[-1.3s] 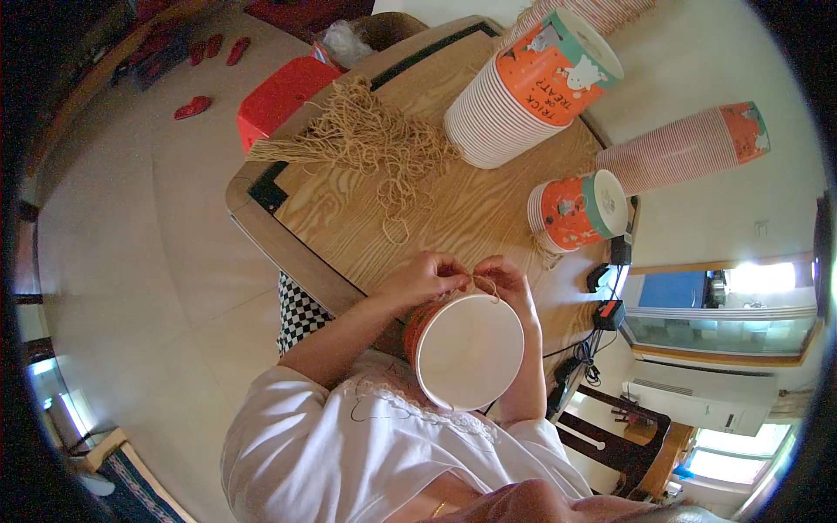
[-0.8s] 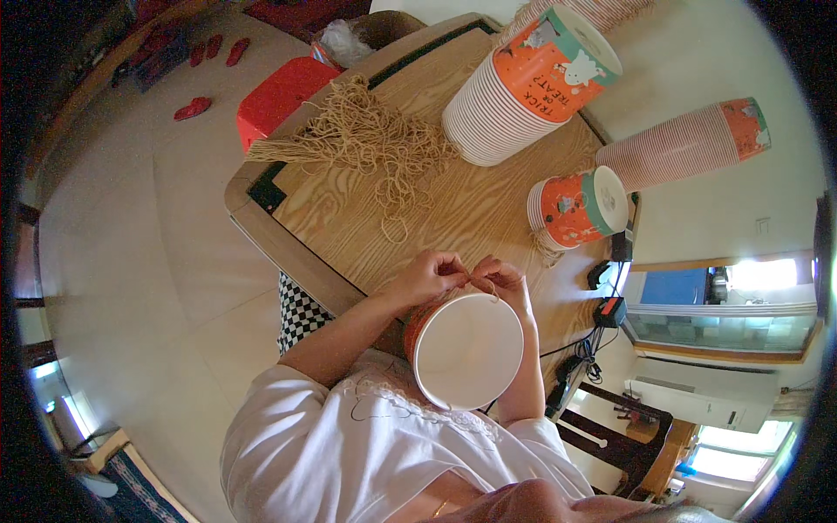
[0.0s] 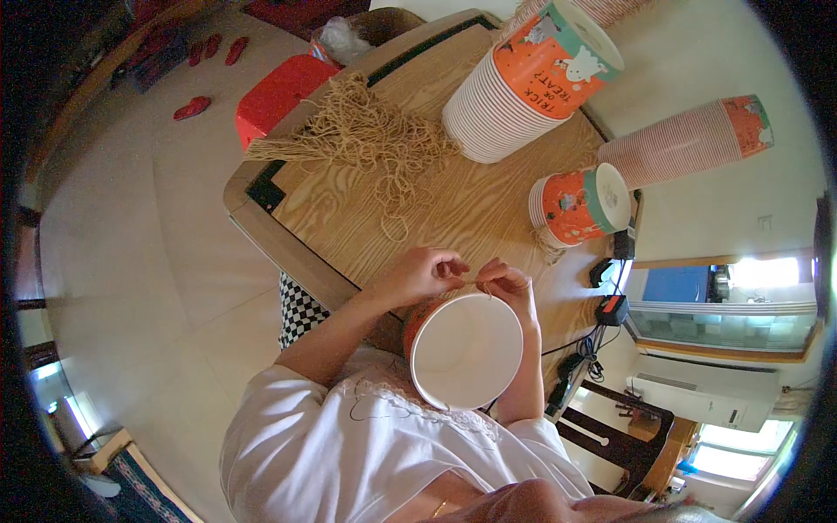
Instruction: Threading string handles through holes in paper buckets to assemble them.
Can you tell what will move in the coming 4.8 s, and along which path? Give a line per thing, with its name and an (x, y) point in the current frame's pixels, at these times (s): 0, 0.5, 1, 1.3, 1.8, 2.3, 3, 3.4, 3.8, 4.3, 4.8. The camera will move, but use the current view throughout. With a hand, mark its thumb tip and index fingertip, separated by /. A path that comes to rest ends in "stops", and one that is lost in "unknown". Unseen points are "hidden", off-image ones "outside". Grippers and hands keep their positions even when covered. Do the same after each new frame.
left hand: (459, 280)/(457, 274) (470, 280)/(466, 276) (470, 278)/(465, 273) (469, 280)/(465, 274) (468, 274)/(461, 269) (467, 278)/(461, 272) (467, 292)/(467, 280) (463, 290)/(466, 283) (465, 294)/(464, 285) stops
right hand: (479, 285)/(481, 284) (478, 285)/(481, 277) (476, 283)/(479, 279) (473, 284)/(475, 280) (475, 284)/(478, 276) (471, 283)/(476, 278) (474, 298)/(479, 293) stops

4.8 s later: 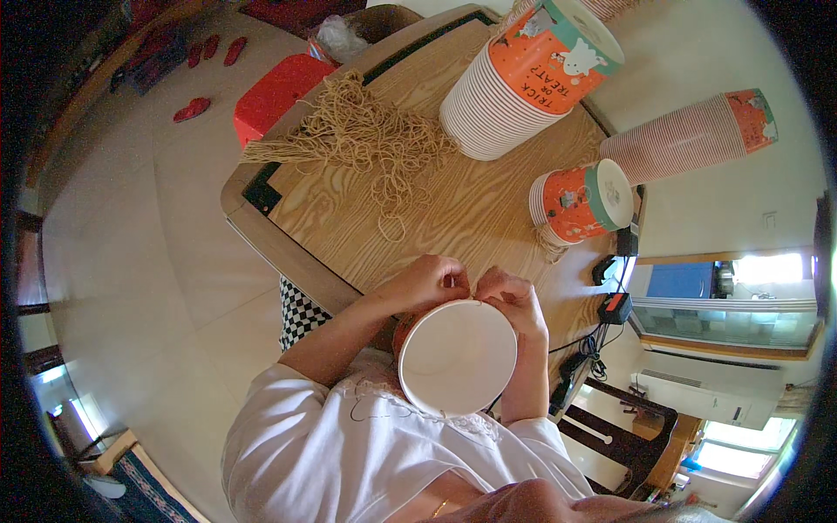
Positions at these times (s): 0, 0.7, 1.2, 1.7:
orange paper bucket with white inside: (456, 357) (456, 355) (467, 294) (487, 314)
tan twine string handle: (472, 295) (473, 294) (473, 241) (511, 287)
left hand: (464, 298)/(461, 289) (464, 296)/(461, 289) (425, 238)/(436, 209) (470, 297)/(489, 269)
right hand: (478, 300)/(478, 296) (480, 306)/(480, 300) (519, 286)/(528, 270) (508, 307)/(535, 272)

